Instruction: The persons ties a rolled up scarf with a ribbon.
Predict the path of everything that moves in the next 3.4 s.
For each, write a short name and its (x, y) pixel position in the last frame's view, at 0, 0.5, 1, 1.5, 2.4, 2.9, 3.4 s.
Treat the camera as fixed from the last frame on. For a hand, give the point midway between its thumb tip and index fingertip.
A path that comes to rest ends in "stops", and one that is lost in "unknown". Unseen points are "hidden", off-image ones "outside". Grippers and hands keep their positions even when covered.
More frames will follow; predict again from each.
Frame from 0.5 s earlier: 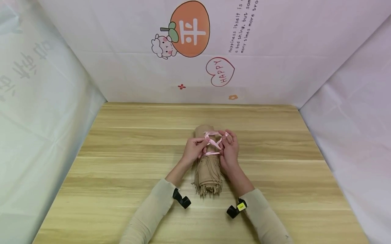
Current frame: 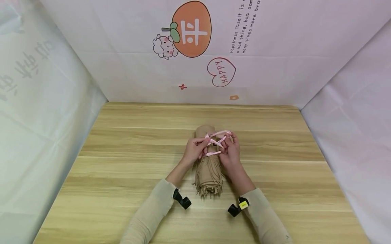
pink ribbon: (216, 142) (214, 142) (212, 146) (210, 151) stops
left hand: (213, 143) (211, 139) (207, 143) (204, 149) (180, 149) (173, 147) (153, 138)
right hand: (233, 134) (234, 133) (233, 134) (231, 138) (253, 145) (261, 144) (272, 143)

